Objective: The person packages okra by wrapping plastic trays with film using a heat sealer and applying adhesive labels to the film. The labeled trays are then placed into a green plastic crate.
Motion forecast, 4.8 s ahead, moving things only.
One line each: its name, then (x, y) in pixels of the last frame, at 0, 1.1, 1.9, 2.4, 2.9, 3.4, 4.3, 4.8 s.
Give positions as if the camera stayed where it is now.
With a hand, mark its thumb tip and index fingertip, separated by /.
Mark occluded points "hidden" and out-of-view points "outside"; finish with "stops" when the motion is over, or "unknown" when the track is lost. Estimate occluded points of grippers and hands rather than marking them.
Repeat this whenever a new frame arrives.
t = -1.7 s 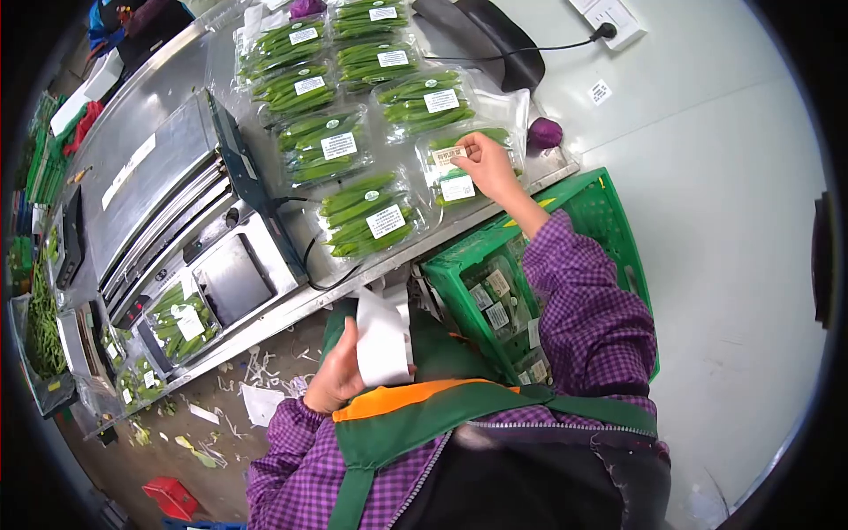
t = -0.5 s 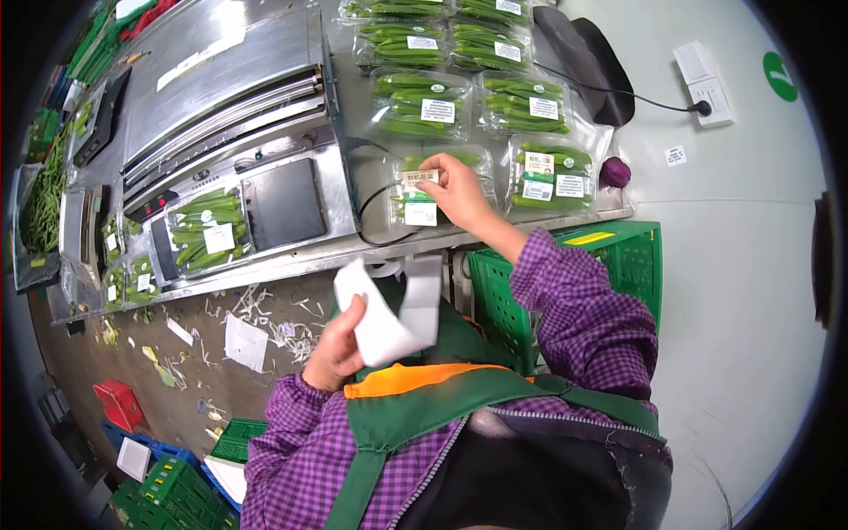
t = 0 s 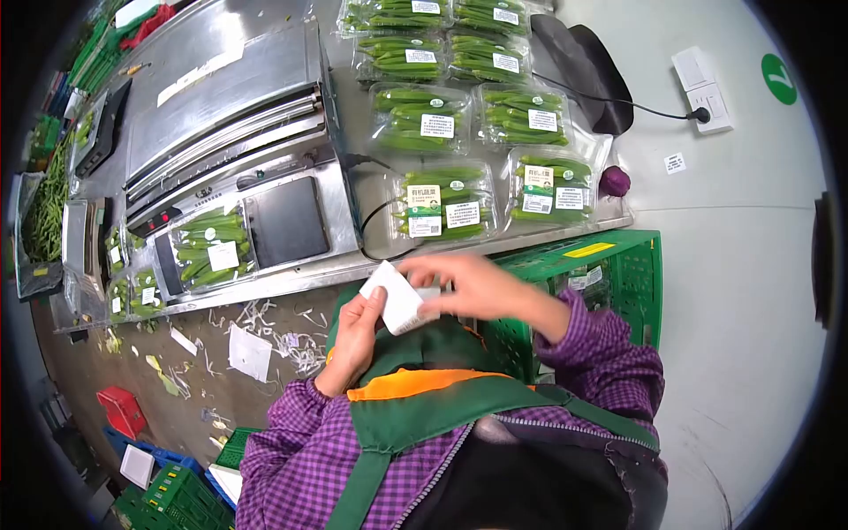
white label backing strip: (398, 298) (381, 293) (399, 271) (390, 246) (379, 275) (379, 257) (356, 262) (360, 255)
left hand: (377, 290)/(396, 293) (392, 314)/(408, 318) (379, 244)/(407, 252) (330, 223)/(355, 222) (348, 268)/(398, 295) (368, 235)/(392, 240) (340, 269)/(373, 282) (345, 239)/(371, 242)
right hand: (424, 299)/(410, 267) (408, 132)/(409, 110) (430, 298)/(425, 287) (449, 244)/(449, 242) (504, 105)/(511, 90) (415, 283)/(398, 264) (471, 41)/(480, 26) (394, 272)/(379, 261)

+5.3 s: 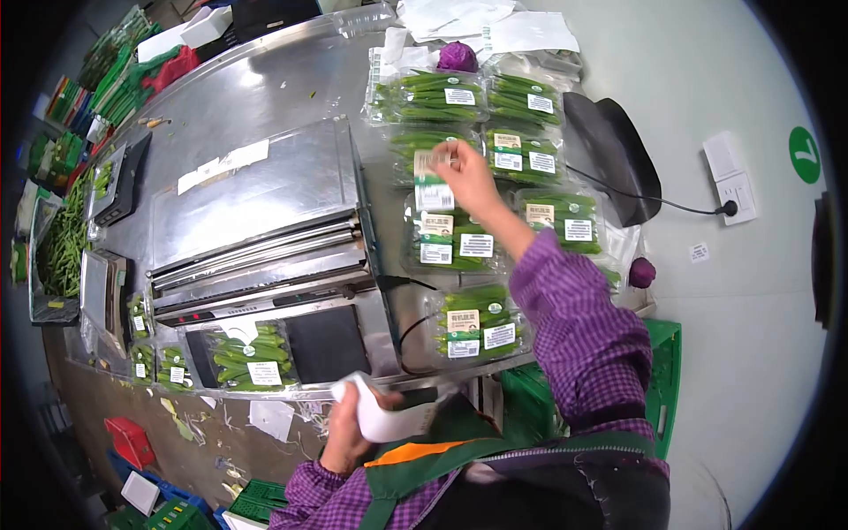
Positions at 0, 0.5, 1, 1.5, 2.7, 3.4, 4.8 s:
white label backing strip: (382, 415) (397, 409) (397, 401) (375, 401) (413, 382) (382, 360) (310, 506)
green and white label: (432, 180) (422, 153) stops
green and white label: hidden hidden (415, 417) (430, 200) (427, 92) stops
green and white label: hidden hidden hidden hidden hidden (511, 90) (496, 109)
left hand: (343, 381)/(376, 394) (403, 413)/(418, 414) (374, 380)/(400, 376) (311, 377)/(339, 374) (385, 363)/(411, 363) (356, 337)/(400, 359) (306, 505)/(330, 497)
right hand: (432, 167)/(436, 157) (423, 183)/(424, 159) (431, 414)/(416, 403) (433, 171)/(430, 165) (450, 396)/(442, 390) (511, 90)/(519, 77) (334, 526)/(323, 523)

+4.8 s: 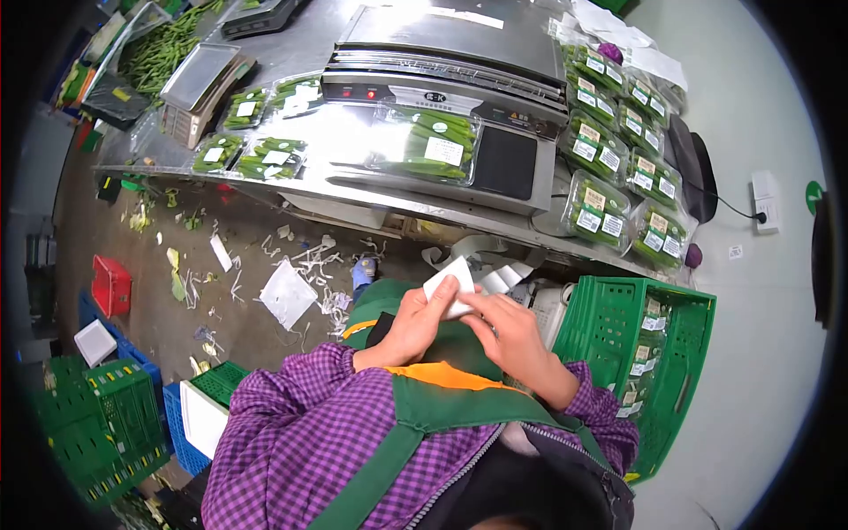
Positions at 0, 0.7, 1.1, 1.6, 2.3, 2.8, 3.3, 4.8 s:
white label backing strip: (452, 286) (307, 219) (331, 266) (336, 216) (328, 220) hidden hidden hidden
wrapped okra tray: (427, 143) (427, 143) (427, 143) (427, 143) (427, 143) (427, 143) (428, 146) (663, 341)
wrapped okra tray: (272, 159) (272, 159) (272, 159) (272, 159) (272, 159) (272, 159) (278, 160) (691, 341)
green and white label: hidden (407, 171) (400, 138) (402, 138) (402, 138) (402, 138) (411, 134) (663, 326)
green and white label: hidden hidden hidden hidden (249, 145) (256, 154) (261, 161) (677, 323)
left hand: (452, 281)/(471, 289) (284, 197)/(300, 210) (311, 292)/(330, 290) (335, 204)/(359, 211) (326, 233)/(332, 231) (223, 176)/(222, 171) (253, 147)/(256, 154) (688, 307)/(682, 305)
right hand: (471, 322)/(468, 307) (412, 138)/(419, 133) (398, 138)/(405, 117) (358, 237)/(353, 224) (255, 130)/(263, 125) (249, 156)/(251, 143) (456, 175)/(479, 183) (652, 357)/(645, 352)

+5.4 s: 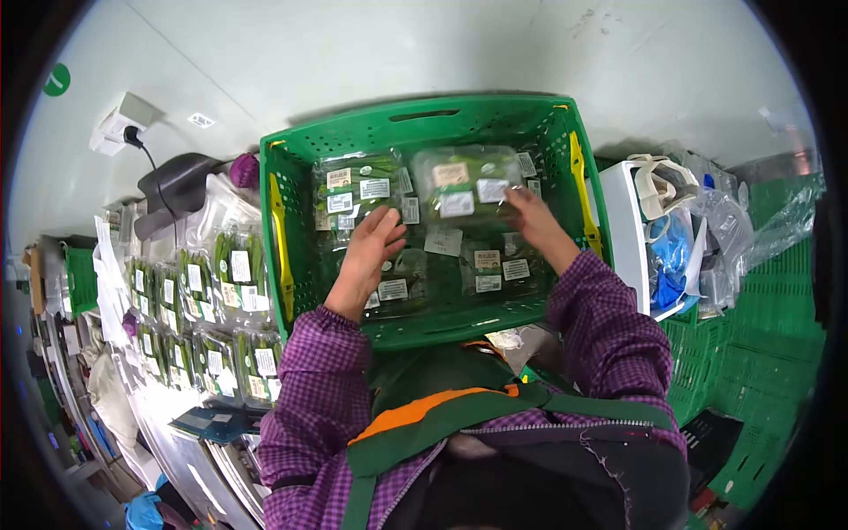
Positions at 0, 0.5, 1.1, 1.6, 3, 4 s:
wrapped okra tray: (241, 274) (241, 274) (232, 286) (345, 259) (337, 274) (337, 274)
wrapped okra tray: (260, 367) (260, 367) (262, 368) (237, 400) (362, 306) (362, 306)
green and white label: (241, 297) (241, 297) (234, 307) (348, 277) hidden hidden
green and white label: (263, 387) (263, 387) (277, 376) (258, 414) (462, 269) (462, 269)
left hand: (392, 212)/(388, 210) (270, 382)/(268, 371) (250, 397)/(255, 393) (234, 436)/(235, 418) (329, 329)/(324, 314) (204, 384)/(209, 390)
right hand: (508, 190)/(502, 186) (396, 167)/(394, 148) (225, 270)/(237, 251) (357, 236)/(360, 237) (419, 244)/(433, 239) (178, 249)/(184, 245)

